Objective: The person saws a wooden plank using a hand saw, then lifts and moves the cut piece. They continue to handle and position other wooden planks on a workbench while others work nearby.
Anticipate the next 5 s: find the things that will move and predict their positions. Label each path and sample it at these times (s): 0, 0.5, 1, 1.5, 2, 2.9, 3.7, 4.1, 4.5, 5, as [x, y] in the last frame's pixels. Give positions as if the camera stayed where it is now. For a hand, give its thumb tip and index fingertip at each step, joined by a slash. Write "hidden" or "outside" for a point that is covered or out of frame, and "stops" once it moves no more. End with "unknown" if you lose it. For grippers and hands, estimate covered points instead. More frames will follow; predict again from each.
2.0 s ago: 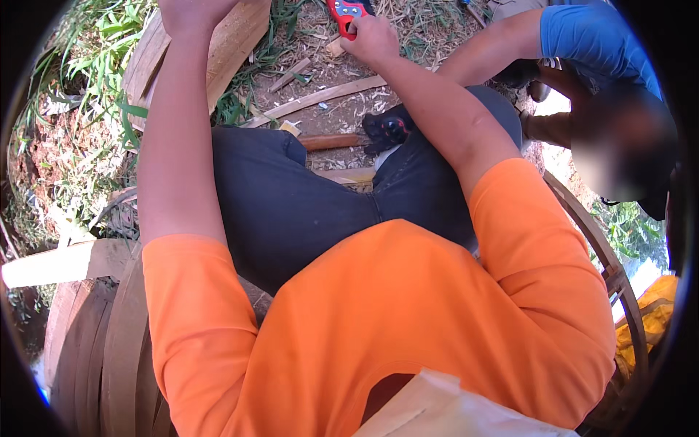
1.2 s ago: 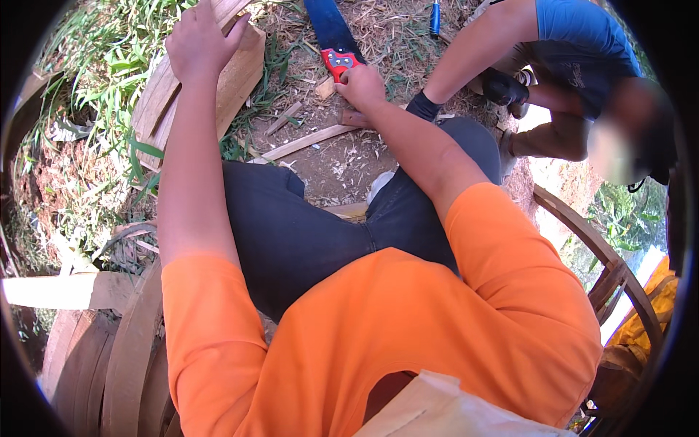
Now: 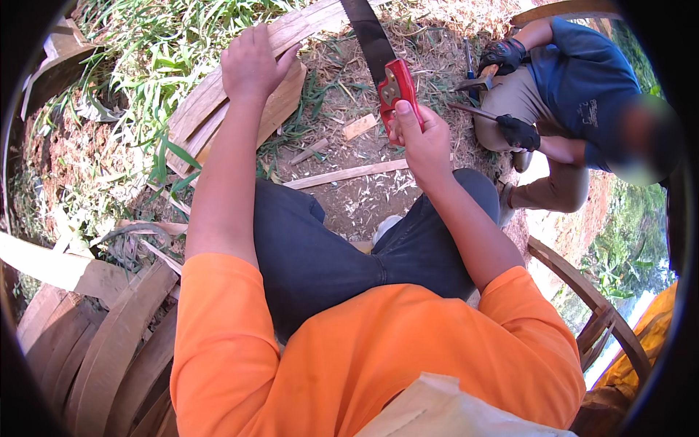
hand saw with red handle: [377, 49] [330, 37] [353, 86] [352, 80] [359, 81] [378, 79] [505, 436] [542, 421] outside outside
long thin wooden plank: [273, 42] [277, 38] [279, 36] [275, 39] [272, 39] [254, 27] [145, 367] [383, 427] [557, 411] [603, 374]
left hand: [295, 47]/[262, 30] [297, 45]/[260, 27] [296, 47]/[262, 30] [293, 46]/[258, 29] [289, 45]/[256, 30] [264, 41]/[228, 36] [178, 360]/[163, 349] outside outside [608, 396]/[603, 380]
right hand: [401, 101]/[395, 127] [347, 74]/[359, 101] [382, 151]/[391, 173] [388, 149]/[399, 169] [398, 152]/[411, 172] [440, 167]/[432, 200] [518, 434]/outside [533, 431]/[523, 432] outside outside

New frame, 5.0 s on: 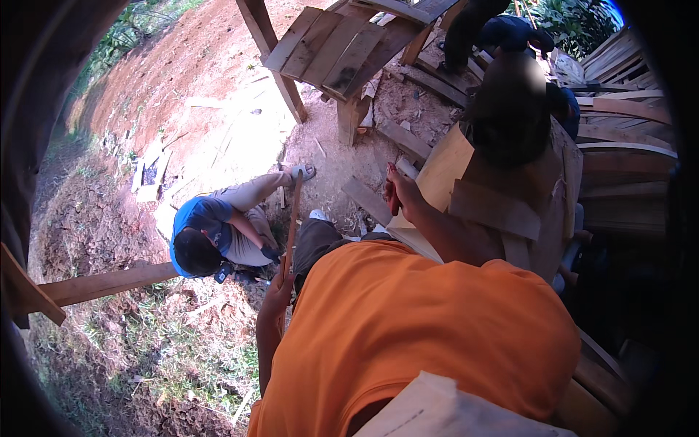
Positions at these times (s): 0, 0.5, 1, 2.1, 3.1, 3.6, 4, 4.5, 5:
hand saw with red handle: [391, 188] [399, 171] [422, 93] [501, 29] [514, 54] [491, 32] [457, 1] outside [397, 10]
long thin wooden plank: [291, 240] [303, 178] [311, 123] [398, 37] [408, 34] [437, 9] outside outside [378, 3]
left hand: [291, 274]/[293, 278] [292, 205]/[288, 209] [288, 150]/[282, 154] [371, 55]/[365, 51] [402, 38]/[398, 37] [428, 12]/[431, 13] outside outside [402, 10]/[385, 10]
right hand: [388, 174]/[386, 180] [401, 175]/[397, 178] [439, 108]/[431, 119] [531, 49]/[524, 55] [526, 60]/[523, 66] [521, 41]/[518, 44] [489, 12]/[483, 9] [440, 0]/outside [396, 22]/[388, 4]

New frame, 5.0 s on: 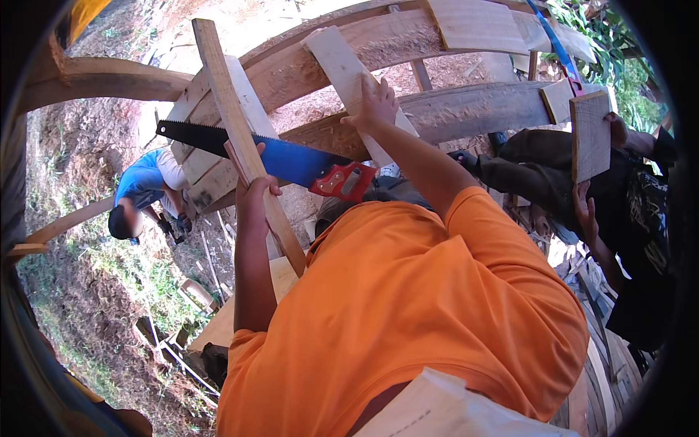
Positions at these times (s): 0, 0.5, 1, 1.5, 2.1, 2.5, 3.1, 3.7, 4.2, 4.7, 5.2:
hand saw with red handle: [278, 160] [255, 130] [255, 130] [275, 136] [282, 150] [279, 156] [285, 127] [330, 105] [340, 104] [398, 45] [382, 65]
long thin wooden plank: [242, 142] [260, 137] [265, 121] [271, 127] [267, 135] [268, 144] [287, 123] [305, 117] [304, 119] [215, 123] [242, 166]
short pale wooden board: [356, 82] [357, 74] [392, 69] [430, 66] [398, 68] stops
short pale wooden board: [351, 82] [351, 82] [351, 82] [351, 82] [351, 82] [344, 75] [411, 57] [417, 63] stops
left hand: [266, 181]/[260, 151] [271, 165]/[265, 132] [278, 159]/[271, 130] [289, 159]/[278, 132] [294, 169]/[276, 144] [293, 174]/[274, 147] [304, 149]/[291, 120] [306, 95]/[311, 89] [309, 98]/[311, 95] [299, 107]/[273, 108] [326, 131]/[293, 122]
right hand: [347, 118]/[364, 74] [366, 107]/[380, 65] [394, 100]/[413, 63] [427, 96]/[446, 63] [376, 99]/[388, 62] [360, 119]/[372, 75] [394, 84]/[408, 58] [388, 159]/[379, 136] [400, 139]/[394, 131] [443, 80]/[431, 87] [419, 103]/[412, 103]

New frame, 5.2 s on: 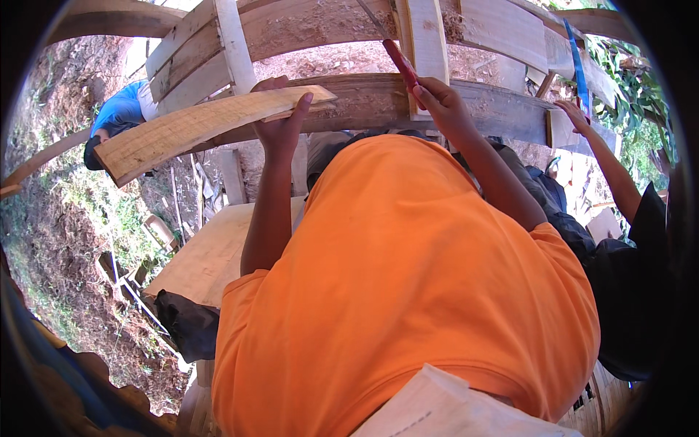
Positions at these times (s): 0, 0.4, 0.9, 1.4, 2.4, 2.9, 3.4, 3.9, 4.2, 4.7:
hand saw with red handle: [387, 39] [359, 45] stops
long thin wooden plank: [213, 120] [219, 119] [215, 102] [229, 121] [228, 129] [288, 62] [294, 60] [311, 64] stops
left hand: [307, 96]/[275, 81] [316, 93]/[288, 83] [240, 84]/[234, 90] [175, 121]/[192, 126] [182, 125]/[194, 129] [308, 71]/[280, 68] [312, 73]/[286, 74] [324, 74]/[295, 73] [325, 73]/[294, 70] [330, 70]/[299, 64]
right hand: [414, 89]/[407, 86] [365, 102]/[373, 95] [365, 71]/[347, 78] [352, 111]/[337, 96] [369, 97]/[352, 94] [380, 88]/[369, 88] [400, 123]/[393, 124] [364, 102]/[368, 101] [330, 65]/[334, 61] [323, 55]/[327, 59]

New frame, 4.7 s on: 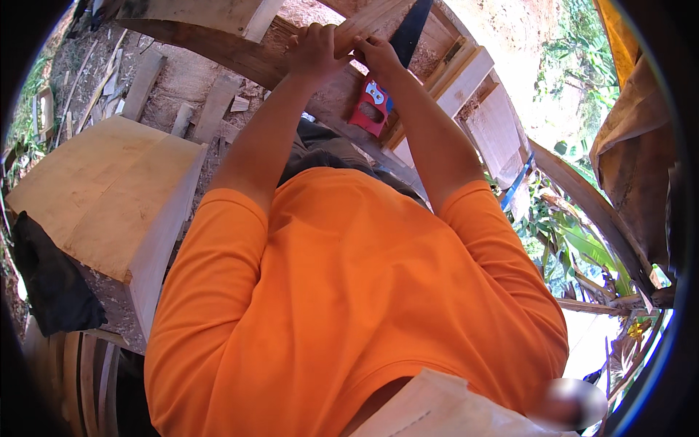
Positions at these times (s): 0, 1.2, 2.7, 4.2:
hand saw with red handle: [402, 46] [402, 46] [399, 56] [444, 112]
right hand: [354, 37]/[350, 42] [345, 43]/[345, 49] [363, 117]/[371, 116] [451, 156]/[450, 149]

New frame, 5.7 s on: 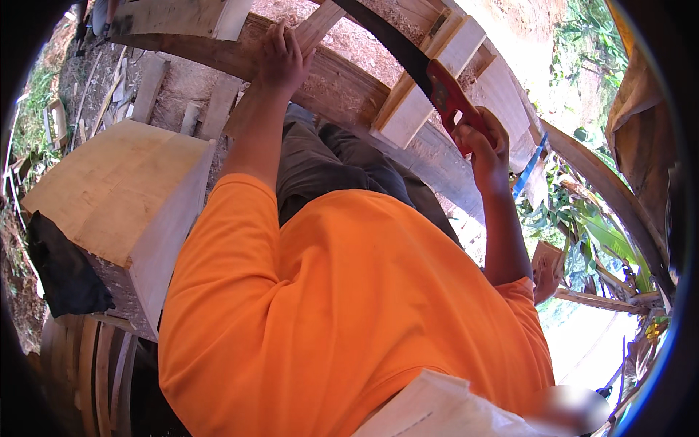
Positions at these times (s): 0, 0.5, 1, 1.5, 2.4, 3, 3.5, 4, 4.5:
hand saw with red handle: [406, 55] [376, 57] [371, 60] [353, 57] [371, 40] [381, 66] [365, 31] [333, 29] [382, 74]
long thin wooden plank: [309, 33] [305, 37] [306, 36] [307, 36] [302, 49] [303, 41] stops
left hand: [313, 48]/[291, 28] [314, 47]/[290, 26] [313, 48]/[292, 29] [315, 48]/[294, 28] [319, 51]/[308, 29] [316, 49]/[305, 25] [315, 48]/[302, 26] [315, 51]/[300, 21] [312, 49]/[299, 20]
right hand: [463, 128]/[458, 119] [432, 115]/[430, 109] [425, 127]/[430, 126] [398, 122]/[423, 129] [447, 71]/[457, 65] [423, 132]/[428, 88] [410, 70]/[410, 37] [362, 60]/[362, 33] [427, 134]/[426, 95]

